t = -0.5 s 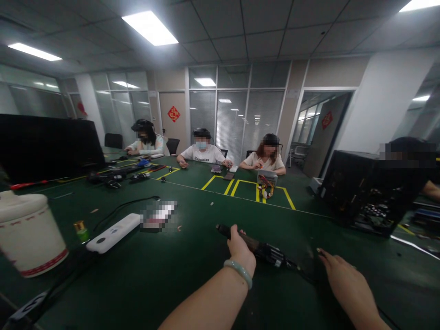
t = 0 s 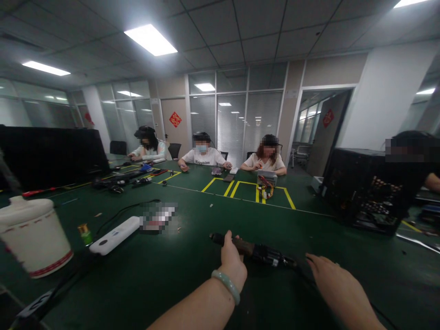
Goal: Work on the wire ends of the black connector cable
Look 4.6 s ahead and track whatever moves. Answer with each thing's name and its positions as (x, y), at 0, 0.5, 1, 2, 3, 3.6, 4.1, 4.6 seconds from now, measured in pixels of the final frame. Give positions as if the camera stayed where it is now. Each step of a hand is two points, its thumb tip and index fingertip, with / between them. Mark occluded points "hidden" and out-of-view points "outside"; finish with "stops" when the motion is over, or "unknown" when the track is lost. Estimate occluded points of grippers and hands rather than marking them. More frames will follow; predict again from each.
black connector cable: (308, 275) (302, 271) (307, 274) (318, 278) (289, 263) (290, 266) (294, 265) (312, 275)
left hand: (230, 233)/(233, 238) (227, 238)/(235, 249) (226, 239)/(232, 259) (252, 276)/(250, 282) unknown
right hand: (313, 264)/(308, 256) (304, 275)/(300, 276) unknown

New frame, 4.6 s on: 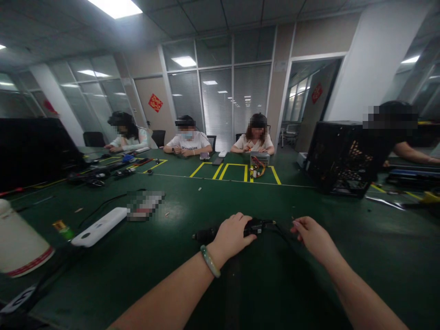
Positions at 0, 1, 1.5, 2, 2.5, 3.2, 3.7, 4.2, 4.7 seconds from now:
black electric screwdriver: (234, 230) (234, 227) (225, 226) (223, 226) (218, 235) (219, 231) stops
black connector cable: (291, 238) (283, 240) (278, 248) (291, 259) (287, 253) (265, 239) (262, 246) (260, 246) (262, 242)
left hand: (258, 238)/(253, 221) (262, 235)/(262, 222) (250, 227)/(254, 229) (254, 243)/(255, 228) (255, 251)/(253, 239) (255, 247)/(253, 237) (253, 245)/(252, 234) stops
right hand: (295, 222)/(293, 225) (285, 240)/(283, 242) (285, 241)/(285, 244) (300, 255)/(299, 261) (291, 249)/(291, 253) (268, 244)/(268, 246) (262, 251)/(264, 252) (265, 253)/(265, 254) (267, 247)/(266, 251)

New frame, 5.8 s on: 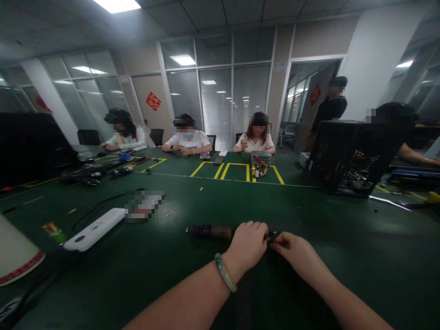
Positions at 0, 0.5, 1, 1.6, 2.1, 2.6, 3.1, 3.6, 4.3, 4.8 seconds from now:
left hand: (267, 241)/(266, 237) (268, 250)/(266, 242) (269, 245)/(266, 240) stops

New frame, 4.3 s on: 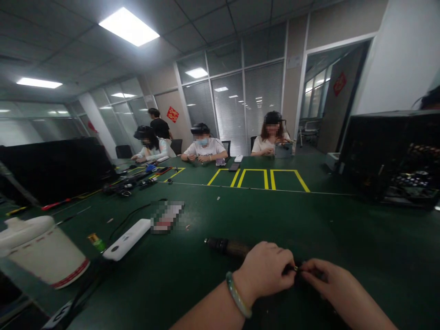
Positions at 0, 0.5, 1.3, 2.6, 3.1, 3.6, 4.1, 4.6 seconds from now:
right hand: (304, 272)/(300, 276) (301, 271)/(298, 273) (303, 272)/(300, 273) (304, 270)/(301, 270) (302, 273)/(299, 274) (297, 280)/(297, 284) (299, 278)/(296, 277) (300, 280)/(299, 284)

